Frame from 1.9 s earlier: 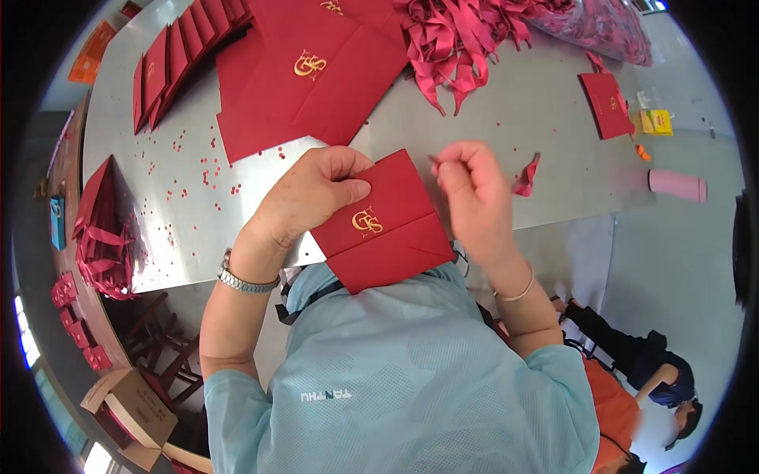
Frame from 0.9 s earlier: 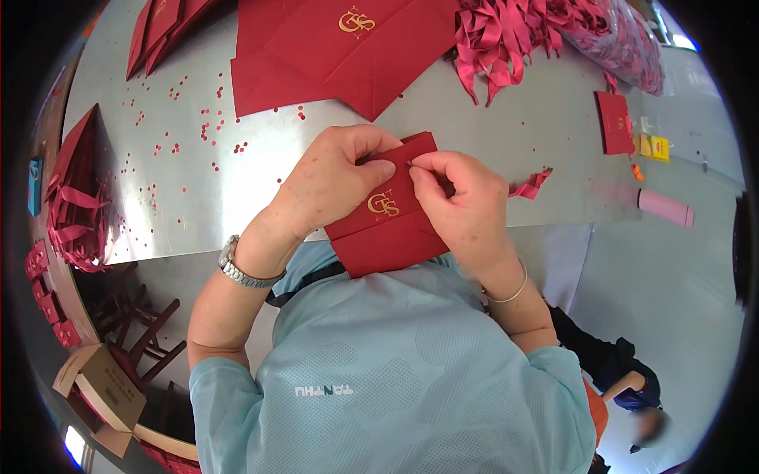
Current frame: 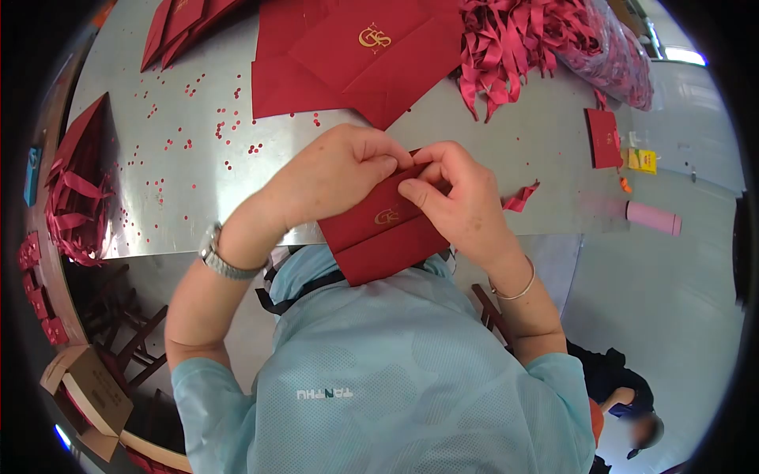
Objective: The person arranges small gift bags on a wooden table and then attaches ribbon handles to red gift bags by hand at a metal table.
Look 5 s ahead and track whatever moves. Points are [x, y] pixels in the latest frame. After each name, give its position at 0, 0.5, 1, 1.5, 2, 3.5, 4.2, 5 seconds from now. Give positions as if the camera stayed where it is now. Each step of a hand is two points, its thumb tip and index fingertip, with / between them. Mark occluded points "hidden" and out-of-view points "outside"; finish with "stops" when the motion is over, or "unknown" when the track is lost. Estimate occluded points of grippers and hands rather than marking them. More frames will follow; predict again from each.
red gift bag with gold logo: [382, 223] [386, 233] [383, 228] [411, 232] [424, 243] [351, 201] [344, 215] [309, 229]
pink satin ribbon: [512, 201] [427, 194] [415, 180] [435, 188] [481, 234] [413, 169] [365, 170] [341, 165]
left hand: [389, 161]/[400, 161] [400, 178]/[406, 173] [331, 97]/[333, 90] [367, 228]/[384, 202] [374, 274]/[389, 251] [294, 175]/[293, 173] [295, 200]/[308, 176] [280, 228]/[299, 186]
right hand: [404, 189]/[419, 165] [403, 210]/[423, 171] [415, 206]/[427, 173] [449, 191]/[461, 184] [412, 203]/[403, 205] [532, 285]/[520, 258] [388, 272]/[386, 242] [315, 211]/[308, 204]

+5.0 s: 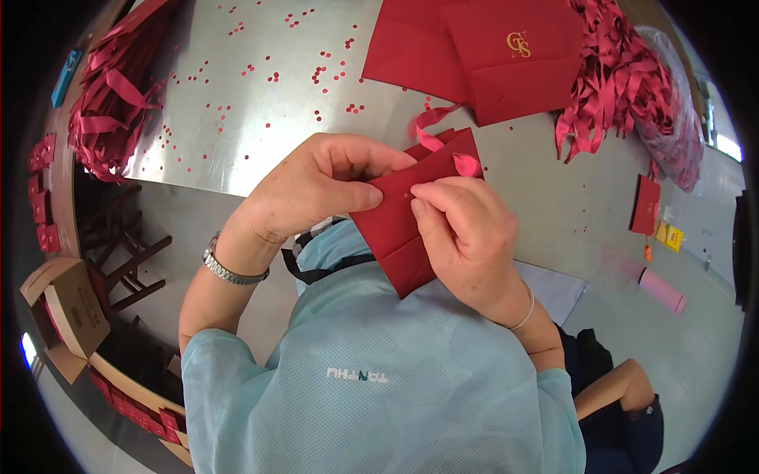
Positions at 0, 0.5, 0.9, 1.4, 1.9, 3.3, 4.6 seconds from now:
red gift bag with gold logo: [406, 216] [393, 217] [386, 214] [398, 214] [387, 219] stops
pink satin ribbon: [466, 166] [459, 166] [448, 158] [452, 159] [450, 163] [435, 163] [412, 154]
left hand: [374, 205]/[407, 168] [373, 208]/[406, 170] [366, 199]/[397, 167] [366, 197]/[393, 165] [366, 201]/[391, 166] [362, 211]/[384, 161] [351, 203]/[359, 170]
right hand: [421, 200]/[420, 192] [412, 201]/[416, 199] [414, 199]/[411, 198] [409, 203]/[414, 196] [401, 195]/[401, 194] [388, 209]/[392, 206] [392, 198]/[397, 181]

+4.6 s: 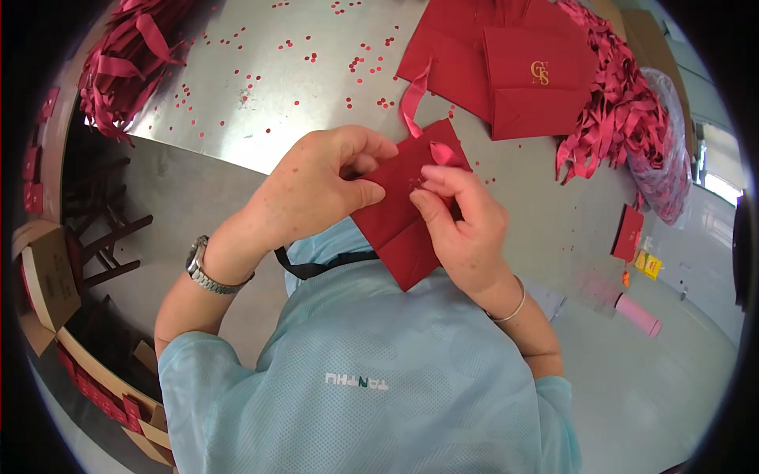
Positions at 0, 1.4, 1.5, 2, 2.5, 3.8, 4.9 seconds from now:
red gift bag with gold logo: [406, 211] [404, 187] [406, 186] [404, 186] [397, 230] [457, 221] [445, 218]
pink satin ribbon: [442, 153] [440, 165] [445, 167] [442, 165] [450, 158] [499, 212] [441, 188]
left hand: [377, 190]/[387, 160] [360, 213]/[368, 200] [360, 212]/[370, 201] [362, 211]/[367, 200] [371, 201]/[388, 190] [388, 221]/[408, 221] [376, 94]/[416, 64]
right hand: [416, 192]/[426, 176] [390, 213]/[398, 208] [392, 213]/[398, 210] [386, 211]/[392, 208] [400, 195]/[406, 185] [409, 271]/[443, 242] [449, 255]/[484, 210]

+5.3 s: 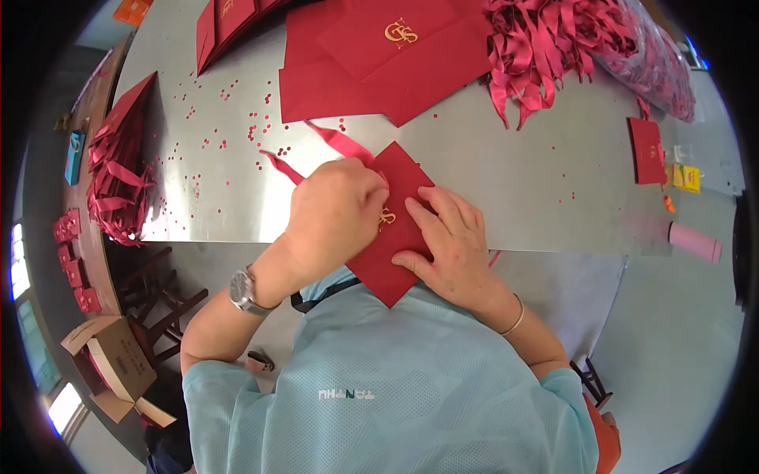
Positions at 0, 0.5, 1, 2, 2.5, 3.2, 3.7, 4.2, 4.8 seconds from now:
red gift bag with gold logo: [391, 225] [381, 223] [383, 225] [427, 169] [414, 196] [376, 224] [372, 223] [369, 228] [364, 230]
pink satin ribbon: [353, 152] [355, 193] [362, 184] [378, 63] [394, 89] [395, 138] [389, 136] [381, 138] [378, 141]
pink satin ribbon: hidden hidden hidden [512, 83] [490, 103] [467, 134] [458, 134] [450, 129] [437, 136]
left hand: [380, 189]/[369, 191] [333, 132]/[335, 128] [346, 198]/[332, 194] [346, 166]/[351, 135] [399, 157]/[398, 137] [372, 185]/[386, 177] [371, 182]/[385, 175] [362, 175]/[371, 167] [362, 186]/[369, 183]
right hand: [400, 259]/[414, 203] [401, 259]/[413, 205] [401, 260]/[412, 204] [527, 122]/[514, 98] [464, 193]/[464, 189] [404, 186]/[406, 178] [395, 185]/[397, 177] [387, 181]/[398, 182] [380, 187]/[386, 184]

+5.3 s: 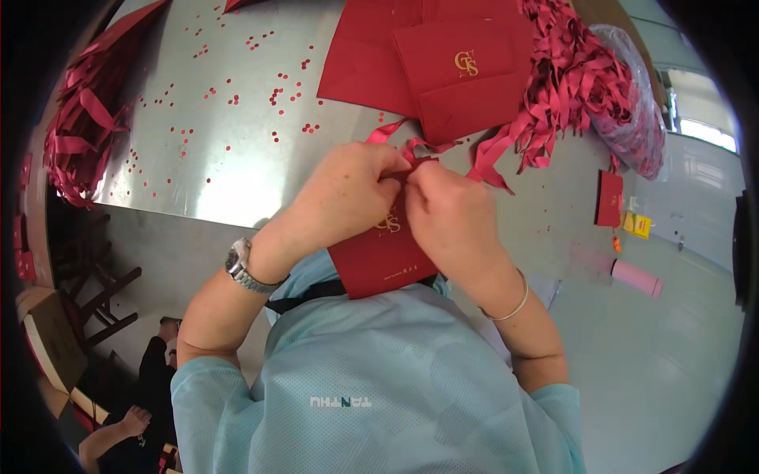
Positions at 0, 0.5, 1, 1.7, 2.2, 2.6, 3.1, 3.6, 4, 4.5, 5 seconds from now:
red gift bag with gold logo: [384, 237] [385, 235] [384, 235] [382, 236] [381, 244] [390, 250] [401, 246] [414, 250] [413, 241] [427, 256] [454, 283]
pink satin ribbon: [410, 147] [414, 147] [414, 147] [412, 148] [416, 154] [437, 157] [450, 169] [458, 172] [444, 163] [469, 192] [451, 157]
pink satin ribbon: [486, 158] [486, 160] [484, 159] [482, 159] [485, 160] [496, 164] [440, 205] [447, 214] [455, 219] [472, 247] [461, 268]
left hand: [396, 180]/[402, 174] [388, 187]/[396, 182] [389, 190]/[399, 185] [393, 189]/[399, 186] [395, 183]/[400, 180] [409, 202]/[429, 194] [363, 122]/[366, 117] [376, 230]/[374, 218] [361, 224]/[355, 215] [372, 250]/[386, 239] [407, 323]/[426, 324]
right hand: [416, 186]/[424, 187] [418, 202]/[425, 199] [415, 200]/[423, 195] [413, 194]/[420, 190] [403, 204]/[420, 184] [412, 221]/[439, 201] [435, 229]/[452, 200] [437, 230]/[450, 201] [490, 247]/[490, 216] [542, 290]/[534, 258] [419, 228]/[418, 218]

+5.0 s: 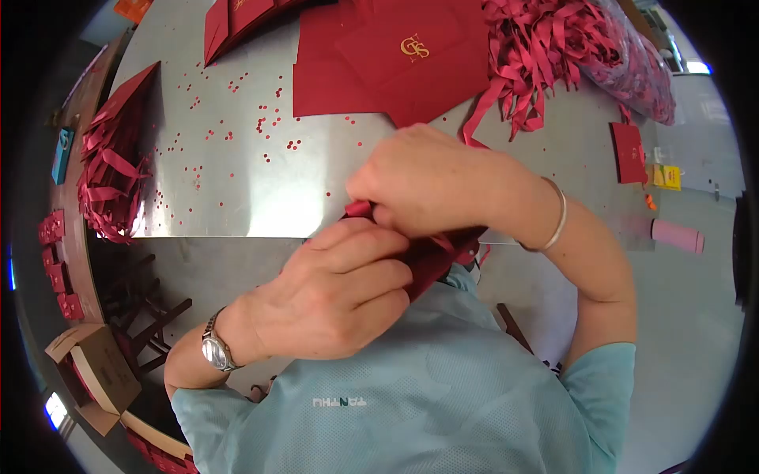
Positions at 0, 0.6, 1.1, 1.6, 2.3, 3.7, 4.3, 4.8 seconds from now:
red gift bag with gold logo: [429, 255] [390, 193] [386, 222] [327, 224] [341, 207] [376, 192] [366, 194] [361, 229]
pink satin ribbon: [406, 136] [375, 105] hidden hidden [304, 107] [357, 122] [351, 122] [341, 124]
pink satin ribbon: [441, 241] [411, 147] [364, 170] [345, 139] [399, 112] [390, 162] [386, 164] [368, 156]
left hand: [382, 298]/[396, 295] [319, 197]/[318, 195] [267, 249]/[268, 230] [197, 241]/[214, 220] [249, 197]/[256, 190] [338, 213]/[345, 204] [334, 213]/[341, 203] [338, 212]/[346, 194]
right hand: [390, 208]/[389, 199] [491, 151]/[472, 162] [448, 128]/[412, 126] [431, 160]/[397, 146] [535, 104]/[534, 90] [368, 215]/[372, 209] [356, 213]/[364, 210] [362, 197]/[373, 195]

